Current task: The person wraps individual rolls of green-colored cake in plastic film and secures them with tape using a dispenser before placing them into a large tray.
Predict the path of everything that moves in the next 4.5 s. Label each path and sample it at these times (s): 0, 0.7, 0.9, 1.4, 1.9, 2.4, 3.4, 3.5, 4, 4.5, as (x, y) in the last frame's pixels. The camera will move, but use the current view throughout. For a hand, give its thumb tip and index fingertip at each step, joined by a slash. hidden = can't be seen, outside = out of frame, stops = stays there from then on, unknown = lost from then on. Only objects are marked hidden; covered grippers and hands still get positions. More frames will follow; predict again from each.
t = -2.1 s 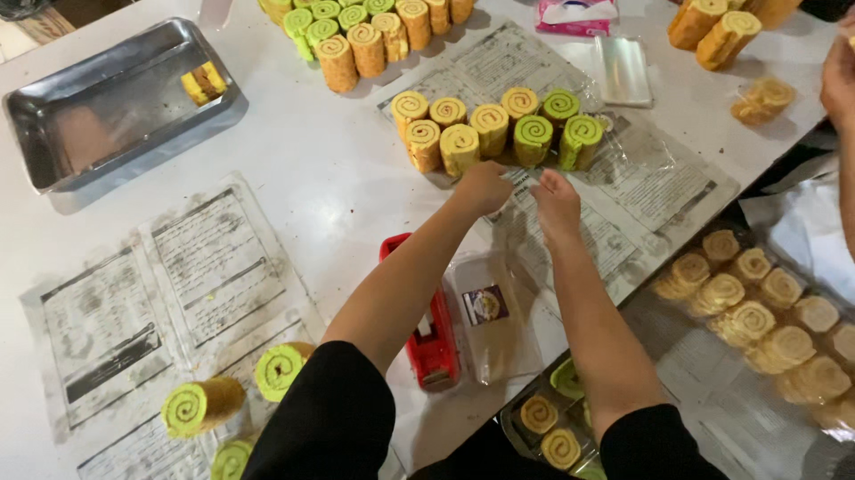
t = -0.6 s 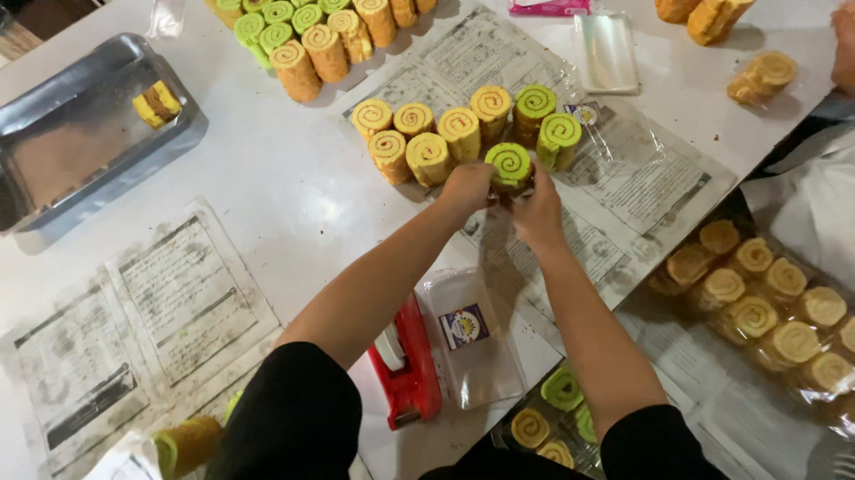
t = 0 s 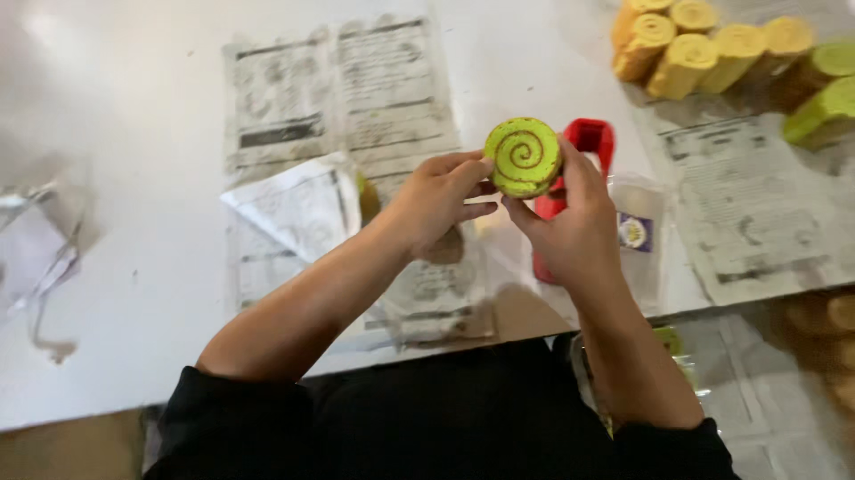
stack of green cake roll slices: (522, 159) (268, 142) (277, 143) (261, 165) (275, 196) (285, 201) stops
stack of green cake roll slices: (822, 115) (822, 115) (822, 115) (822, 115) (822, 115) (822, 115) (822, 115) (822, 115) (831, 122) (730, 172)
left hand: (495, 161)/(498, 159) (237, 150)/(260, 152) (247, 142)/(267, 152) (249, 162)/(268, 171) (261, 197)/(272, 206) (227, 243)/(249, 267) (791, 135)/(770, 147) (799, 126)/(775, 141) (822, 106)/(797, 128) (724, 165)/(688, 160)
right hand: (504, 196)/(561, 132) (254, 185)/(278, 122) (265, 180)/(289, 135) (246, 206)/(262, 158) (253, 225)/(287, 192) (252, 302)/(280, 302) (797, 171)/(809, 172) (803, 153)/(830, 144) (805, 131)/(847, 121) (681, 204)/(730, 189)

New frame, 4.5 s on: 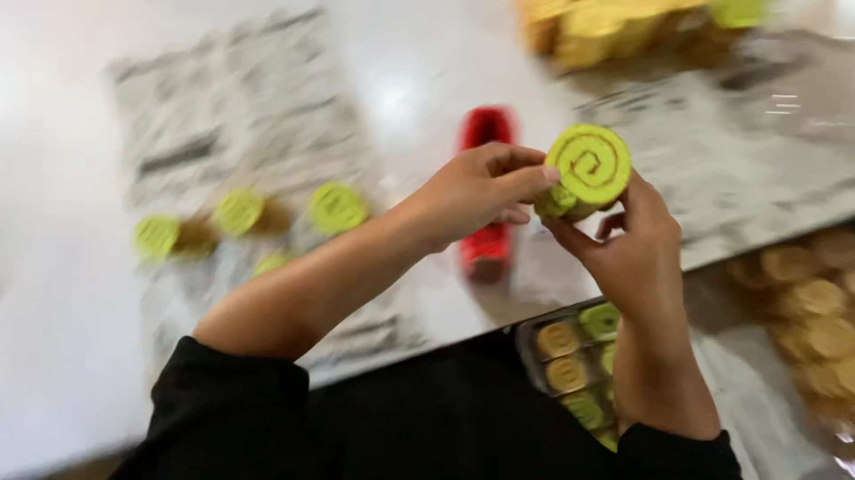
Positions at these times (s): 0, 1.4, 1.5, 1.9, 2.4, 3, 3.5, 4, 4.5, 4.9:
stack of green cake roll slices: (584, 172) (203, 305) stops
green cake roll slice: (337, 208) (337, 208) (337, 208) (337, 208) (337, 208) (339, 216) (280, 324) (292, 333) (288, 346) (290, 330)
clear plastic film wrapper: hidden (415, 226) (415, 226) (387, 271) (301, 308) (250, 336) (273, 350) (277, 362) (276, 374) (281, 350)
left hand: (558, 175)/(544, 163) (320, 324)/(314, 305) (343, 315)/(339, 295) (329, 318)/(336, 302) (281, 323)/(281, 321) (215, 327)/(222, 307) (236, 329)/(260, 298) (257, 349)/(280, 320) (244, 335)/(297, 313) (255, 326)/(278, 305)
right hand: (547, 209)/(593, 186) (408, 279)/(425, 254) (415, 270)/(430, 255) (389, 301)/(397, 294) (327, 311)/(334, 298) (319, 256)/(334, 202) (265, 370)/(244, 305) (289, 292)/(288, 271) (295, 347)/(263, 354) (282, 374)/(305, 329)

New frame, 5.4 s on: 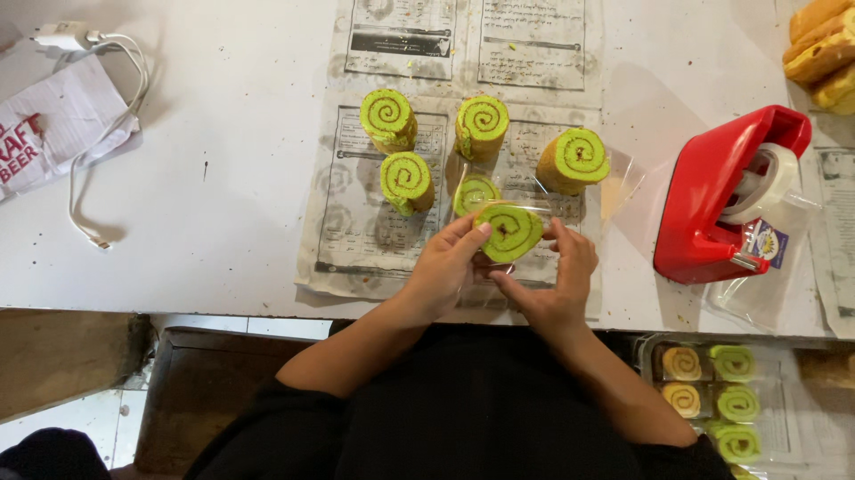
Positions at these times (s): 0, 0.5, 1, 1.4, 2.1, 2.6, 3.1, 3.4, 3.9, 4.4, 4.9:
green cake roll slice: (506, 232) (502, 226) (508, 231) (507, 226) (496, 228) (493, 234) (493, 232) (485, 227) (495, 229) (507, 233) (514, 234)
right hand: (494, 270)/(560, 220) (502, 254)/(574, 212) (494, 259)/(566, 221) (515, 252)/(582, 210) (498, 254)/(523, 224) (499, 258)/(527, 222) (514, 257)/(550, 223) (537, 263)/(523, 249) (523, 239)/(528, 247) (537, 229)/(548, 236) (546, 227)/(557, 238)

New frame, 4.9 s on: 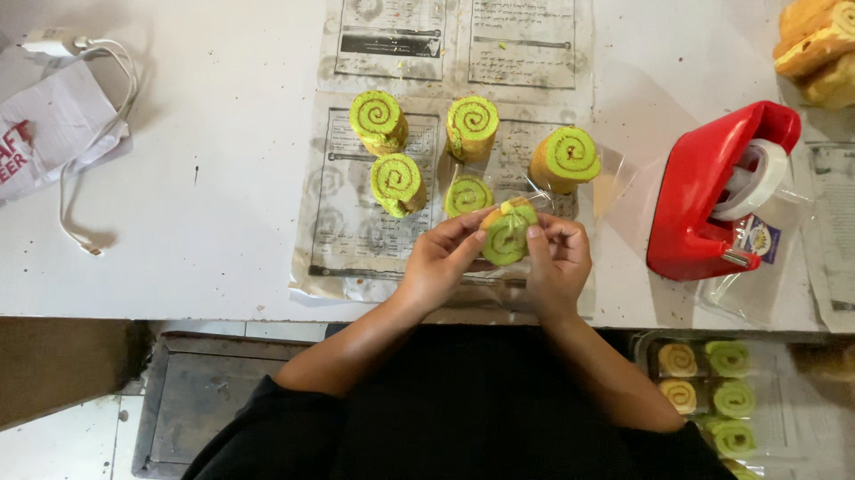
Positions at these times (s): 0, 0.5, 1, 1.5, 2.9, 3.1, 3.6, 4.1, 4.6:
green cake roll slice: (506, 233) (511, 234) (505, 238) (519, 247) (576, 253) (566, 261) (538, 276) (525, 273) (528, 279)
clear plastic film wrapper: (510, 237) (515, 235) (512, 237) (524, 250) (586, 259) (573, 266) (542, 279) (529, 276) (541, 283)
left hand: (486, 232)/(493, 209) (492, 240)/(498, 214) (493, 243)/(491, 216) (510, 244)/(511, 219) (582, 247)/(580, 225) (569, 254)/(573, 241) (545, 268)/(554, 255) (531, 267)/(541, 253) (525, 272)/(535, 248)
right hand: (538, 226)/(550, 237) (543, 226)/(553, 237) (535, 232)/(540, 229) (547, 245)/(568, 221) (740, 273)/(735, 287) (741, 295)/(738, 298) (566, 288)/(588, 290) (548, 267)/(568, 263) (562, 260)/(593, 242)

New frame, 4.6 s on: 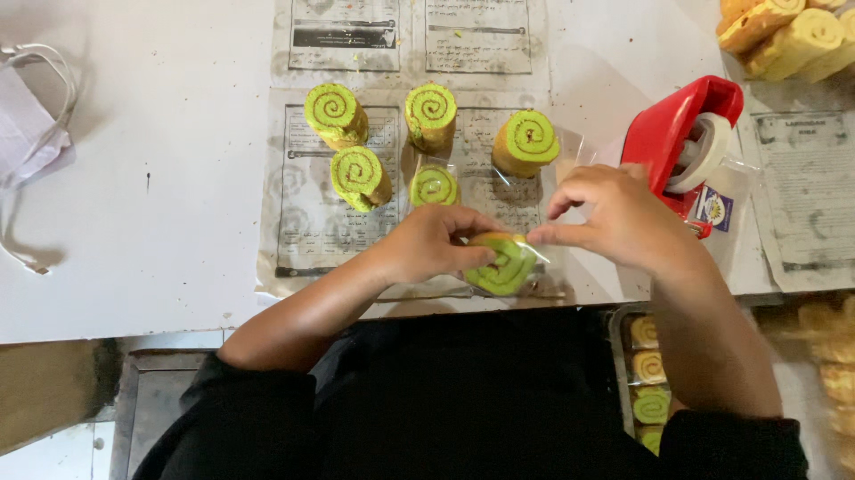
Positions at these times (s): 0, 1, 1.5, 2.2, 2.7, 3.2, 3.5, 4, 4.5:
green cake roll slice: (498, 263) (532, 225) (532, 225) (532, 225) (532, 225) (532, 225) (532, 225) (532, 225) hidden
green cake roll slice: (355, 171) (355, 171) (355, 171) (355, 171) (354, 167) (394, 227) (420, 230) (427, 240) (429, 246)
clear plastic film wrapper: (510, 265) (530, 230) (530, 230) (530, 230) (530, 230) (530, 230) (530, 230) (530, 230) hidden
clear plastic film wrapper: (572, 153) (572, 153) (452, 222) (413, 233) (205, 194) (362, 238) (409, 242) (413, 251) (411, 257)
left hand: (493, 254)/(503, 231) (467, 213)/(471, 196) (405, 206)/(407, 190) (422, 220)/(419, 193) (252, 214)/(250, 218) (355, 212)/(377, 194) (400, 221)/(420, 205) (416, 231)/(423, 203) (416, 239)/(430, 213)
right hand: (529, 240)/(557, 221) (562, 180)/(587, 174) (463, 239)/(475, 208) (415, 237)/(415, 226) (344, 194)/(352, 144) (399, 258)/(393, 196) (411, 259)/(404, 207) (420, 268)/(417, 210) (439, 221)/(430, 216)

